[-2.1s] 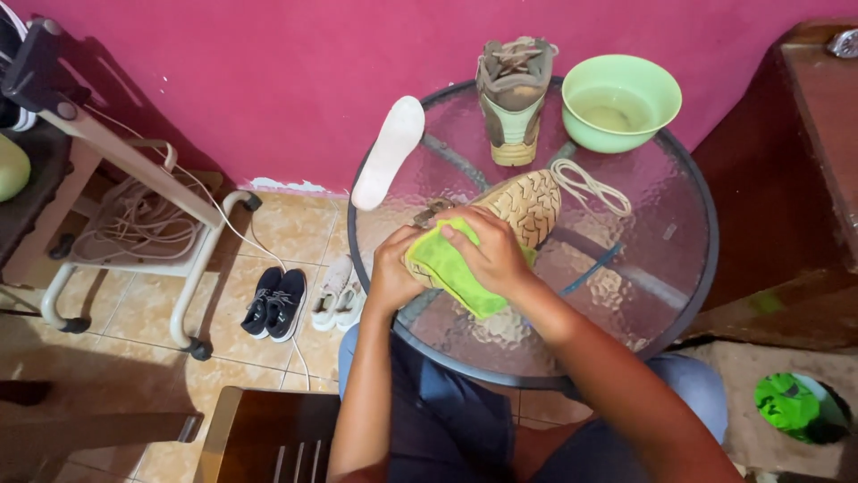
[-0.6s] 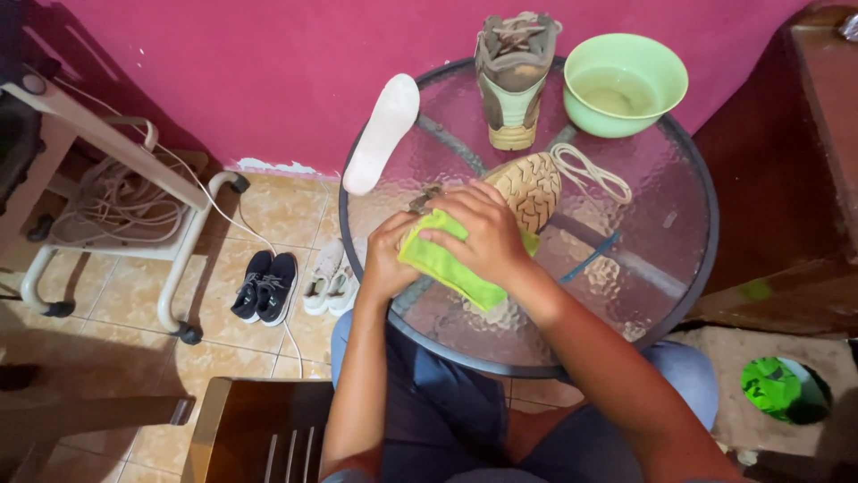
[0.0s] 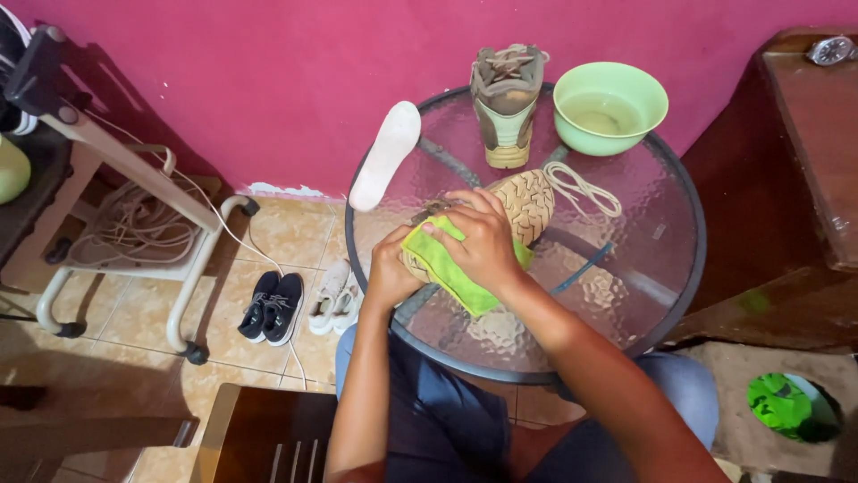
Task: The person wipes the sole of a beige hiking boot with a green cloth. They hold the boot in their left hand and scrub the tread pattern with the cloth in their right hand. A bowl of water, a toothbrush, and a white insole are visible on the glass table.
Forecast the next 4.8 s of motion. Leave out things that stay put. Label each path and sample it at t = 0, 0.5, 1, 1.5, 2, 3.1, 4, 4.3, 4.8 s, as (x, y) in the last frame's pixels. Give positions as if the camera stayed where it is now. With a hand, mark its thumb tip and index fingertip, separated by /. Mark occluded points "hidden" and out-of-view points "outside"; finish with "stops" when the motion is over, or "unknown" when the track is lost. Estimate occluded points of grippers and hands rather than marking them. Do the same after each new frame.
beige hiking boot: (509, 212) (461, 236) (505, 207) (460, 229) (453, 239) (449, 228) (440, 205) (460, 206) (441, 208)
green cloth: (453, 268) (498, 245) (464, 266) (511, 235) (489, 228) (484, 226) (489, 228) (562, 202) (501, 216)
left hand: (442, 264)/(430, 247) (444, 264)/(434, 239) (441, 259)/(432, 240) (438, 258)/(424, 243) (440, 257)/(425, 244) (442, 255)/(423, 240) (442, 242)/(426, 207) (435, 244)/(420, 212) (433, 245)/(419, 215)
right hand: (424, 229)/(433, 220) (502, 187)/(492, 167) (432, 234)/(438, 212) (517, 189)/(525, 175) (466, 203)/(489, 200) (471, 222)/(466, 194) (491, 236)/(475, 210) (567, 166)/(570, 167) (486, 238)/(480, 210)

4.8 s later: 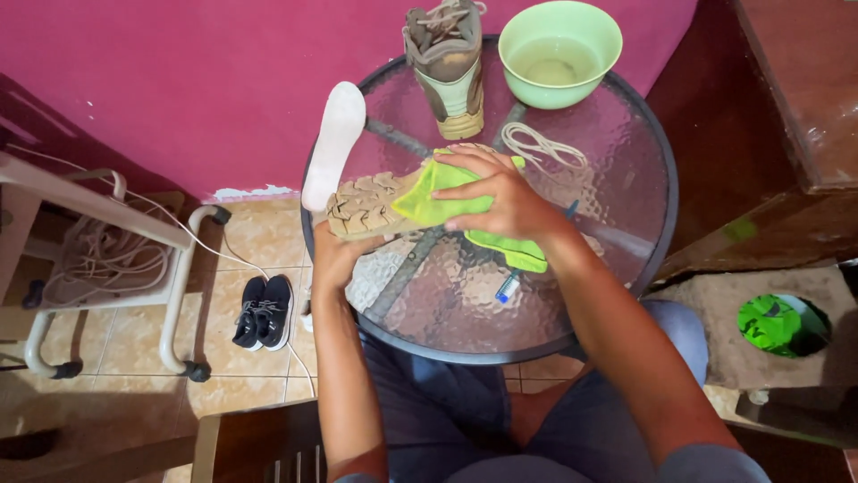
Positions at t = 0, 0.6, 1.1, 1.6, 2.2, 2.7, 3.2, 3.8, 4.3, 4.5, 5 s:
beige hiking boot: (395, 199) (410, 196) (409, 199) (420, 205) (417, 225) (420, 227) (418, 229) (416, 233) (425, 227) stops
green cloth: (456, 201) (498, 189) (463, 217) (517, 186) (487, 214) (494, 218) (490, 239) (487, 250) (521, 195) (510, 223) (507, 222)
left hand: (394, 240)/(374, 210) (396, 236)/(374, 206) (396, 240)/(376, 210) (401, 252)/(374, 218) (396, 258)/(372, 227) (407, 267)/(345, 211) (408, 263)/(345, 209) (404, 265)/(343, 213) stops
right hand: (444, 227)/(433, 198) (486, 152)/(488, 154) (439, 215)/(452, 211) (514, 134)/(528, 133) (446, 196)/(458, 158) (468, 156)/(486, 169) (444, 178)/(464, 175) (429, 202)/(442, 186) (528, 121)/(496, 139) (461, 182)/(473, 187) (485, 158)/(487, 126)

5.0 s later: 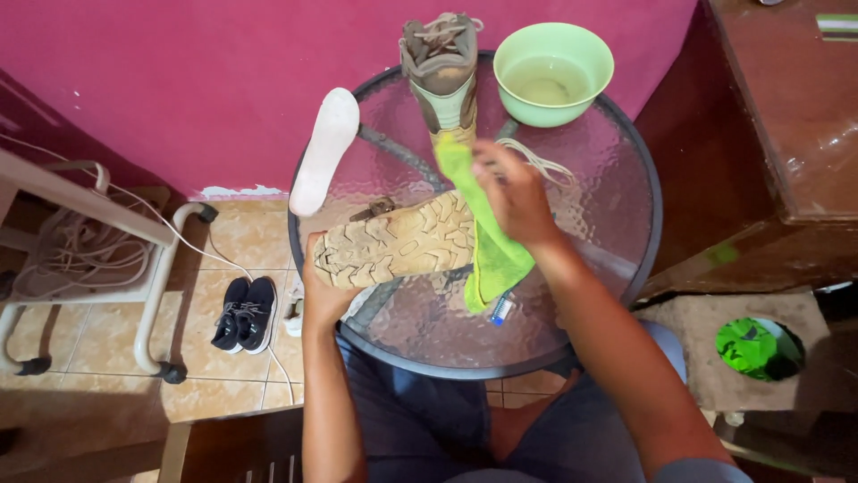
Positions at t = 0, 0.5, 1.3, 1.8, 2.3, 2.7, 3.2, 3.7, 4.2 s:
green cloth: (488, 235) (494, 244) (525, 259) (513, 273) (514, 267) (519, 267) (527, 270) (521, 275) (520, 277)
right hand: (468, 170)/(471, 138) (449, 203)/(444, 188) (475, 211)/(468, 198) (466, 191)/(459, 180) (472, 195)/(470, 178) (468, 210)/(464, 194) (493, 221)/(493, 208) (473, 225)/(468, 213) (469, 224)/(464, 209)

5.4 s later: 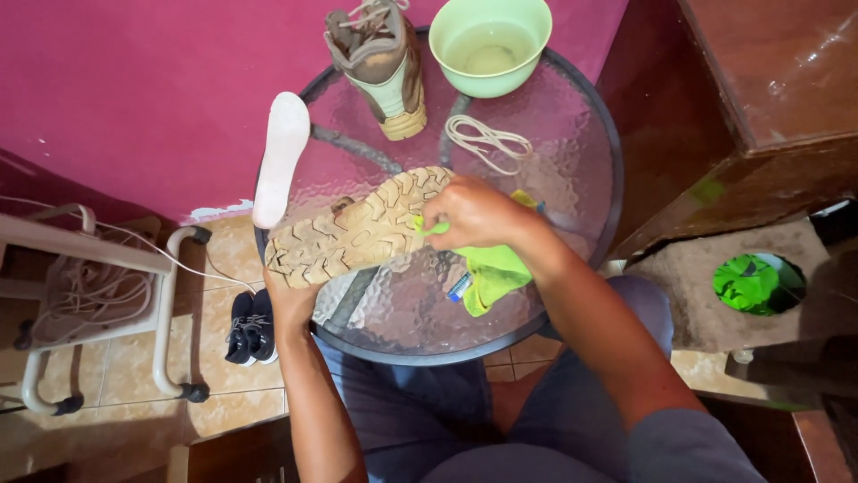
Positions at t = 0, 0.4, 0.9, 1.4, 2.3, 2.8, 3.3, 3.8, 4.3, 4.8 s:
green cloth: (491, 268) (483, 273) (491, 256) (492, 256) (493, 257) (492, 256) (491, 251) (488, 252) (495, 256) (497, 255)
right hand: (428, 245)/(421, 233) (417, 248)/(408, 237) (449, 205)/(444, 194) (441, 215)/(437, 202) (445, 197)/(443, 184) (451, 194)/(441, 184) (457, 186)/(446, 173) (451, 181)/(443, 169) (473, 201)/(470, 192) (475, 202)/(472, 190)

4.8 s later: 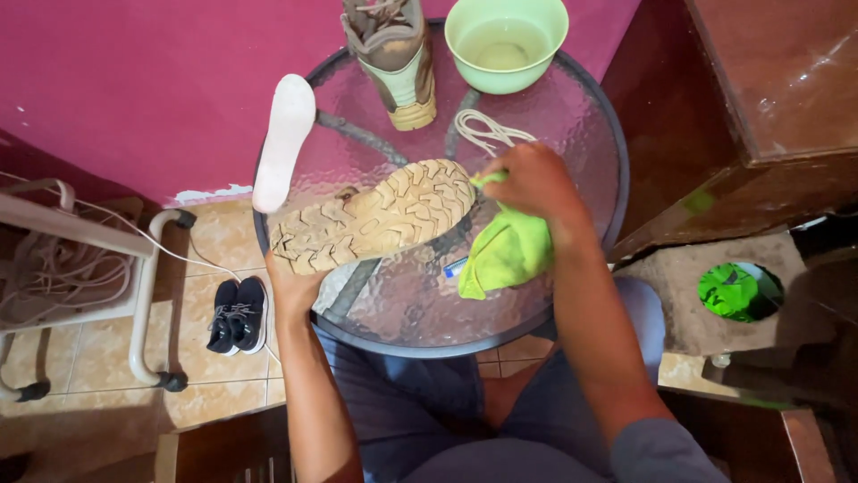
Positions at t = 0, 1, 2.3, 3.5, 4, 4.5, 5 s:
right hand: (485, 196)/(482, 184) (484, 183)/(476, 173) (467, 175)/(466, 167) (459, 173)/(457, 161) (471, 192)/(466, 187) (464, 182)/(460, 174) (457, 182)/(453, 175)

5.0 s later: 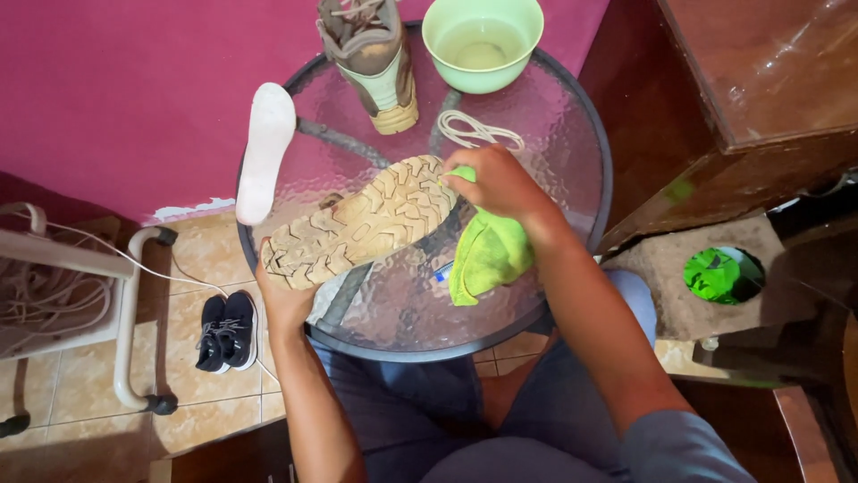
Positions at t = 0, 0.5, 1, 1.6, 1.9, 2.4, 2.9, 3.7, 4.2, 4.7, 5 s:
green cloth: (488, 250) (482, 254) (478, 257) (481, 257) (482, 251) (488, 252) (486, 253) (488, 254) (485, 250) (521, 242) (512, 241)
left hand: (353, 271)/(311, 233) (353, 267)/(310, 229) (351, 268)/(307, 233) (353, 269)/(311, 233) (354, 267)/(312, 233) (356, 267)/(314, 233) (355, 266)/(313, 233) (348, 260)/(307, 229) (340, 253)/(297, 228) stops
right hand: (444, 179)/(440, 173) (427, 185)/(421, 175) (427, 186)/(424, 176) (431, 180)/(428, 168) (437, 172)/(433, 168) (446, 187)/(439, 177) (432, 187)/(432, 178) (450, 208)/(449, 203) (461, 228)/(439, 188) (521, 197)/(517, 192) (538, 183)/(542, 182)

